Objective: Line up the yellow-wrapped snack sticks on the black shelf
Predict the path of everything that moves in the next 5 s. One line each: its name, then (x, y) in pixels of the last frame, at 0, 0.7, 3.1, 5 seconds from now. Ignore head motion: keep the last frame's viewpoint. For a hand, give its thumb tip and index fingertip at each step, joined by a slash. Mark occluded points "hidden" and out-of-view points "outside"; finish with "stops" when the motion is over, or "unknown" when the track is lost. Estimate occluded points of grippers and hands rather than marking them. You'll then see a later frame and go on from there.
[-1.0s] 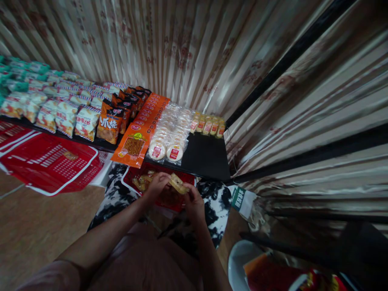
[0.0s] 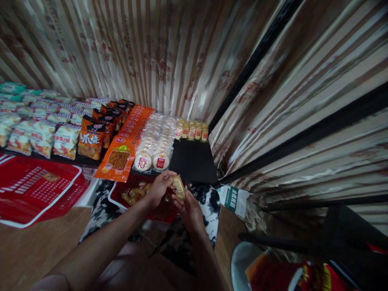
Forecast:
yellow-wrapped snack stick: (179, 187) (188, 173) (188, 137) (184, 135)
left hand: (174, 179)/(176, 176) (186, 171)/(186, 167) (188, 142)/(188, 139) (184, 182)/(188, 176)
right hand: (186, 191)/(181, 188) (191, 180)/(193, 175) (189, 140)/(192, 136) (179, 176)/(174, 170)

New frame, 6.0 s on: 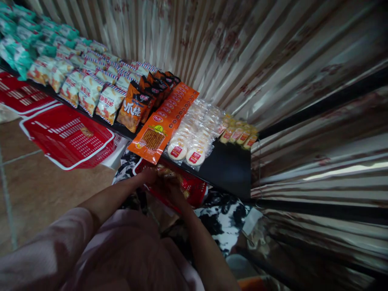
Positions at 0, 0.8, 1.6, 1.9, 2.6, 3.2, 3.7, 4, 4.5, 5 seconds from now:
yellow-wrapped snack stick: hidden hidden (166, 179) (167, 180) (174, 181) (190, 191) (212, 196) (211, 194) (217, 191) (233, 184)

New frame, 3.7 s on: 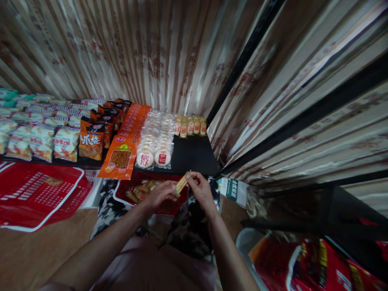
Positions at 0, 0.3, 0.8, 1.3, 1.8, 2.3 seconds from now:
yellow-wrapped snack stick: (182, 183) (181, 182) (183, 177) (193, 166) (193, 158) (194, 144)
left hand: (177, 186)/(179, 185) (180, 186)/(182, 187) (180, 174)/(182, 178) (191, 167)/(189, 159) (192, 155)/(194, 150) (193, 146)/(195, 137)
right hand: (187, 176)/(187, 175) (187, 174)/(188, 173) (190, 171)/(188, 175) (200, 167)/(200, 164) (196, 162)/(198, 161) (194, 151)/(194, 145)

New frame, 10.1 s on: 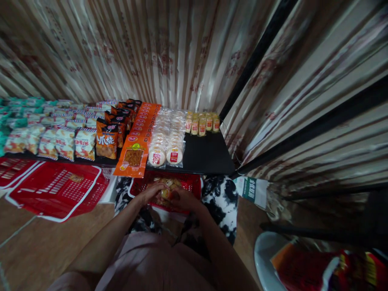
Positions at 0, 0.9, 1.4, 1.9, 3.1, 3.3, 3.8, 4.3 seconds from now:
yellow-wrapped snack stick: (167, 194) (174, 193) (180, 188) (188, 177) (207, 148) (210, 144) (215, 134) (216, 129)
left hand: (167, 189)/(170, 190) (174, 184)/(175, 190) (181, 190)/(178, 188) (188, 180)/(187, 177) (204, 152)/(205, 149) (206, 151)/(207, 145) (211, 143)/(214, 140) (208, 141)/(209, 135)
right hand: (173, 202)/(170, 194) (175, 205)/(175, 197) (181, 194)/(178, 190) (189, 184)/(190, 177) (207, 155)/(210, 152) (208, 150)/(212, 147) (214, 140)/(217, 138) (213, 134)/(216, 133)

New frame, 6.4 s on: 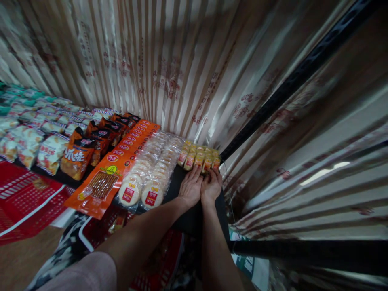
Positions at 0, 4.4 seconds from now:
left hand: (203, 183)/(204, 178) (133, 237)/(136, 227)

